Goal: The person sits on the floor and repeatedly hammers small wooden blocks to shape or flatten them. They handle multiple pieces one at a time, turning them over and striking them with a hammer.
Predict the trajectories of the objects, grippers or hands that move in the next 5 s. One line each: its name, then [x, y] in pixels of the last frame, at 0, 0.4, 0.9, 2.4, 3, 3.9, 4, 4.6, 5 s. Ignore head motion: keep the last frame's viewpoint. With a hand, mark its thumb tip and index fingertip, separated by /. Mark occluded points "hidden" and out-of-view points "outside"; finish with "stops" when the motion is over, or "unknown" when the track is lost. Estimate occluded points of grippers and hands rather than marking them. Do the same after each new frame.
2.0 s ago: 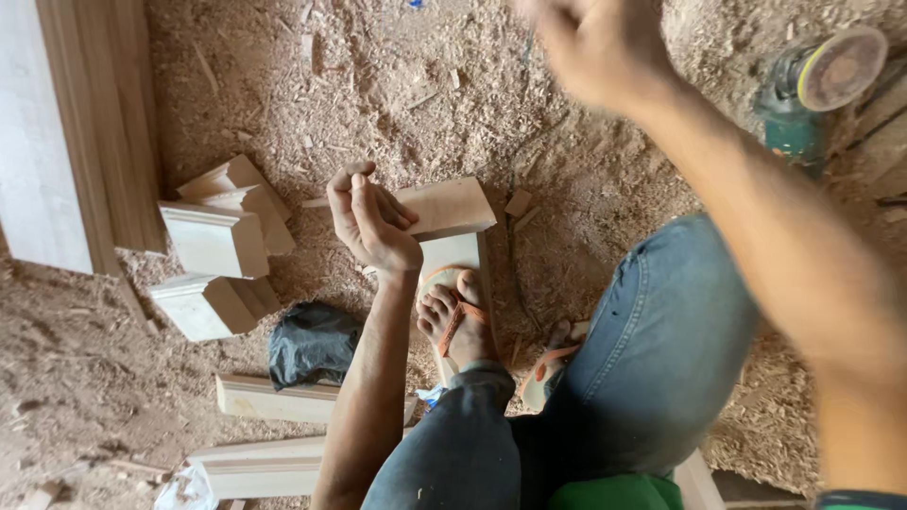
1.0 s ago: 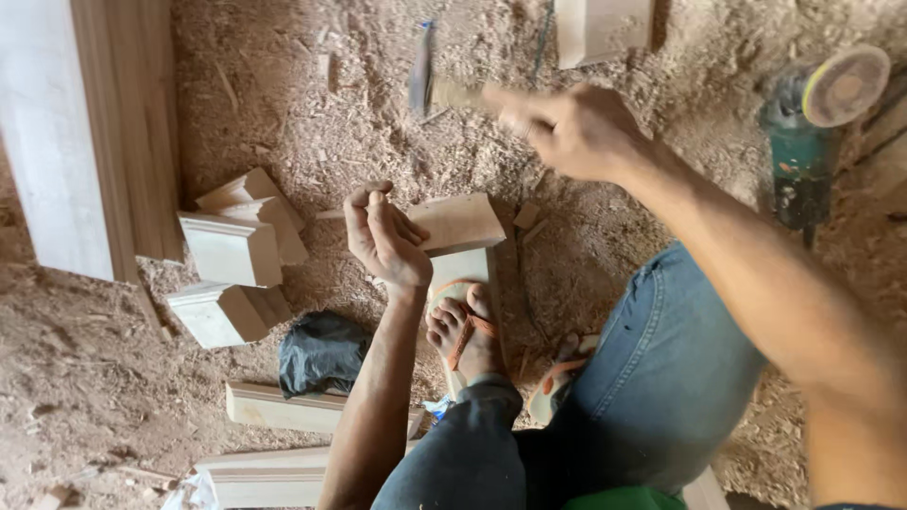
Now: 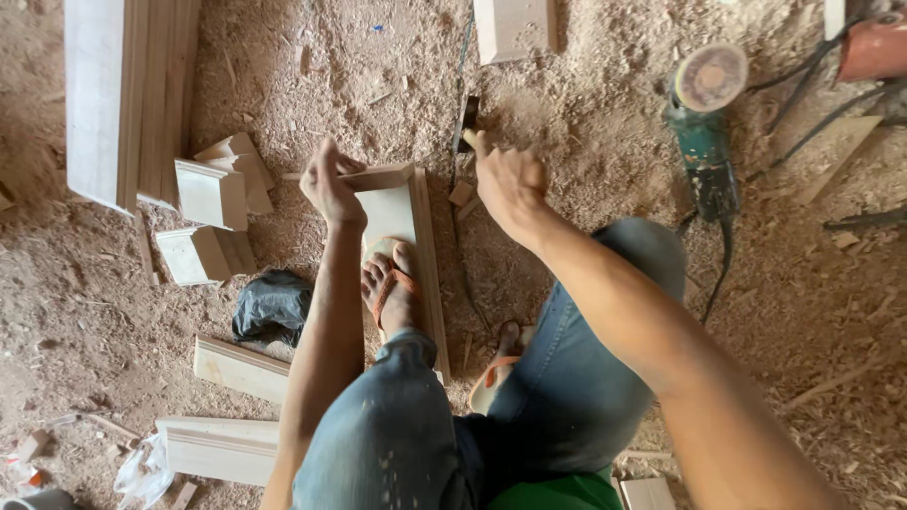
hammer with wooden handle: [475, 139] [472, 154] [462, 128] [391, 92] [382, 96] [369, 102] [365, 97] hidden hidden
small bevelled wooden block: [378, 177] [372, 154] [364, 138] [370, 147] stops
left hand: [314, 138]/[332, 157] [327, 110]/[325, 145] [330, 110]/[329, 141] [328, 124]/[328, 138] [329, 124]/[328, 144] [324, 116]/[313, 136] stops
right hand: [496, 149]/[505, 168] [485, 161]/[490, 132] [478, 143]/[478, 121] [407, 105]/[395, 99] [420, 106]/[409, 97] [405, 99]/[407, 105] [405, 81]/[411, 93] [392, 69]/[399, 81] [387, 76]/[390, 83]

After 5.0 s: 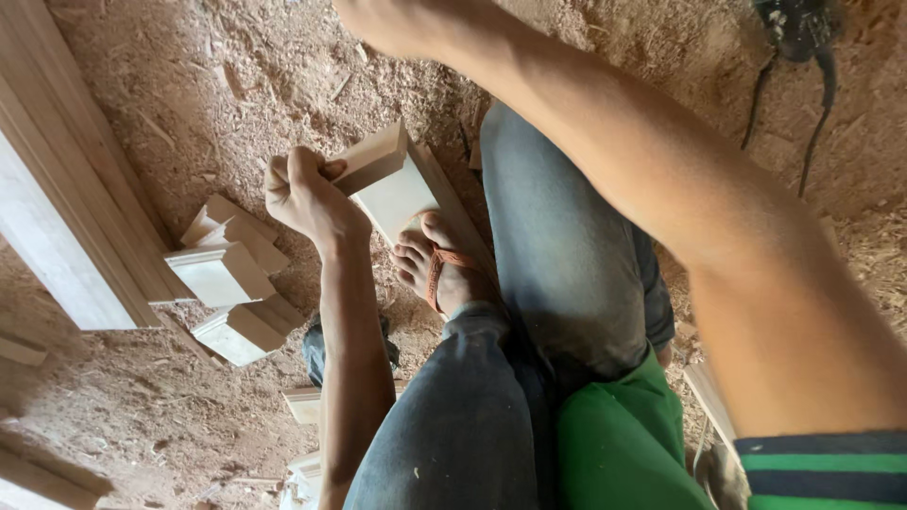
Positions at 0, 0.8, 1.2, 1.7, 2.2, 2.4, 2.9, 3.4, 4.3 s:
hammer with wooden handle: hidden hidden hidden [301, 17] [348, 116] [385, 102] [519, 16] [537, 92] [540, 65]
small bevelled wooden block: [368, 157] [366, 162] [368, 164] [369, 160] [369, 163] [371, 163] [349, 159] [354, 157] [342, 113]
left hand: [304, 155]/[306, 185] [308, 159]/[306, 190] [311, 161]/[305, 189] [312, 153]/[311, 186] [307, 149]/[312, 180] [307, 152]/[316, 180] [283, 185]/[302, 153] [318, 215]/[321, 200] [478, 296]/[417, 290]
right hand: [350, 63]/[358, 69] [398, 67]/[387, 64] [409, 38]/[397, 35] [325, 40]/[292, 18] [385, 96]/[379, 95] [402, 77]/[384, 75] [585, 46]/[542, 6] [592, 75]/[600, 89] [564, 53]/[588, 46]

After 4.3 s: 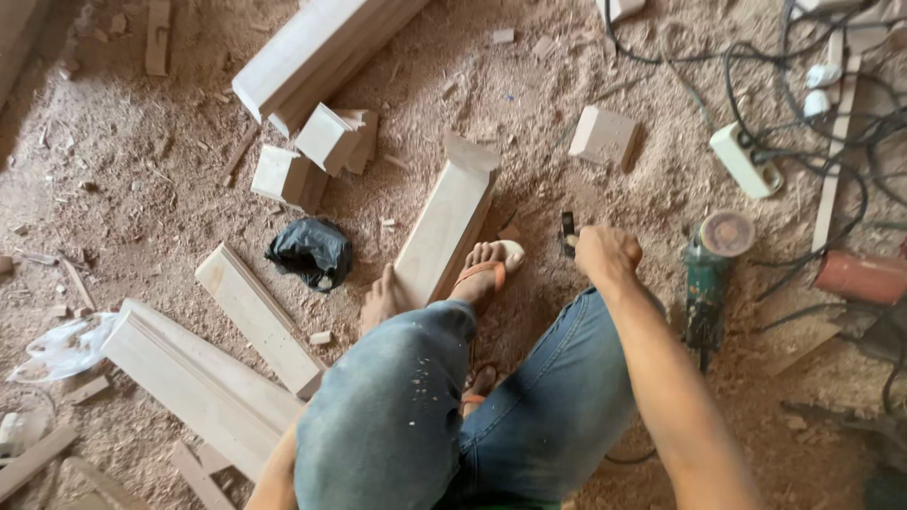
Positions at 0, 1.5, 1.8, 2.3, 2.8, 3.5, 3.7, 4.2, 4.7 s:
hammer with wooden handle: [572, 241] [576, 219] [579, 218] [585, 218] [581, 232] [576, 224] [573, 221] [573, 227] [568, 228]
small bevelled wooden block: [604, 137] [604, 137] [604, 137] [604, 137] [604, 137] [604, 137] [612, 81] [537, 53] [461, 174]
left hand: [408, 314]/[381, 270] [364, 84]/[369, 40] [486, 232]/[451, 169] [494, 224]/[459, 164] [494, 206]/[461, 145] [590, 140]/[612, 117] [589, 138]/[632, 90] [529, 66]/[529, 69] [447, 176]/[445, 184]
right hand: [587, 248]/[599, 257] [599, 228]/[595, 236] [598, 223]/[599, 217] [599, 229]/[600, 223] [602, 243]/[589, 236] [582, 238]/[596, 232] [586, 240]/[599, 226] [588, 242]/[597, 231] [579, 237]/[583, 238]

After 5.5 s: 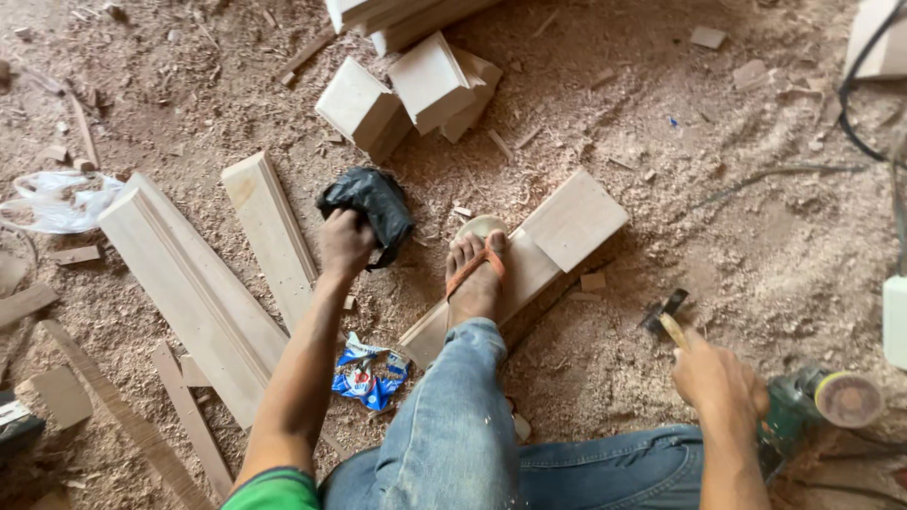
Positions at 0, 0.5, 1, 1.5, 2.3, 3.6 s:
hammer with wooden handle: [672, 327] [676, 323] [682, 328] [697, 328] [659, 256] [658, 240]
left hand: [363, 221]/[363, 224] [344, 218]/[351, 226] [435, 227]/[434, 236] [621, 202]/[622, 202] [615, 208]/[627, 191] [583, 213]/[597, 188]
right hand: [688, 349]/[687, 327] [687, 349]/[694, 332] [697, 357]/[702, 350] [707, 363]/[710, 348] [648, 286]/[657, 275] [637, 260]/[660, 228]

